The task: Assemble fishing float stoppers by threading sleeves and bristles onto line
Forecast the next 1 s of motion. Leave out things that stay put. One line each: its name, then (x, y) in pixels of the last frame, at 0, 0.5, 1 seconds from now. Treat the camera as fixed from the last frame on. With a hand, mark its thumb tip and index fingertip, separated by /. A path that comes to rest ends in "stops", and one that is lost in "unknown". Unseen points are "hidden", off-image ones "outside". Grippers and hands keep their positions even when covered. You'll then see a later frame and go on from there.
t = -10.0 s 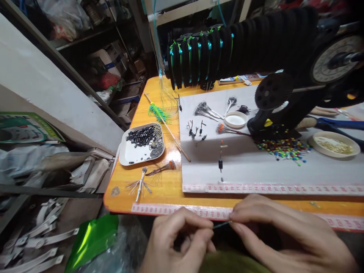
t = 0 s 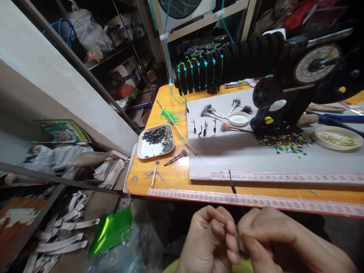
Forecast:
thin green fishing line with stoppers: (238, 231) (237, 232) (232, 227)
left hand: (217, 222)/(223, 224) (217, 223)/(224, 227) (241, 231)/(229, 225)

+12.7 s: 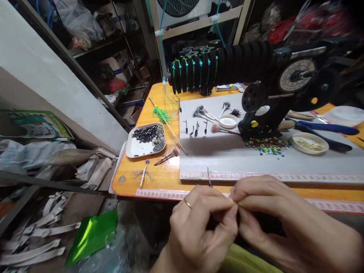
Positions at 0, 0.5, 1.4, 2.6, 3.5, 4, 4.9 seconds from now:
thin green fishing line with stoppers: (237, 203) (229, 200) (225, 204) (231, 215) (228, 178) (216, 180) (233, 173)
left hand: (229, 207)/(236, 210) (225, 208)/(226, 209) (220, 208)/(221, 206) (230, 215)/(228, 219) (228, 180)/(230, 179) (202, 176)/(210, 177) (224, 172)/(227, 175)
right hand: (239, 206)/(235, 216) (235, 207)/(223, 208) (235, 207)/(232, 211) (229, 211)/(240, 229) (237, 181)/(228, 180) (225, 177)/(220, 177) (239, 174)/(236, 171)

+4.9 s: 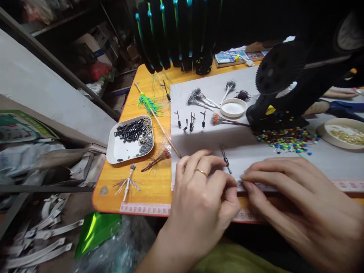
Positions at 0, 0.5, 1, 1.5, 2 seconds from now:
thin green fishing line with stoppers: (240, 184) (249, 184) (253, 184) (256, 184) (259, 184)
right hand: (249, 185)/(244, 182) (263, 187)/(257, 185) (279, 189)/(272, 188) (284, 190)/(275, 187) (288, 190)/(279, 188)

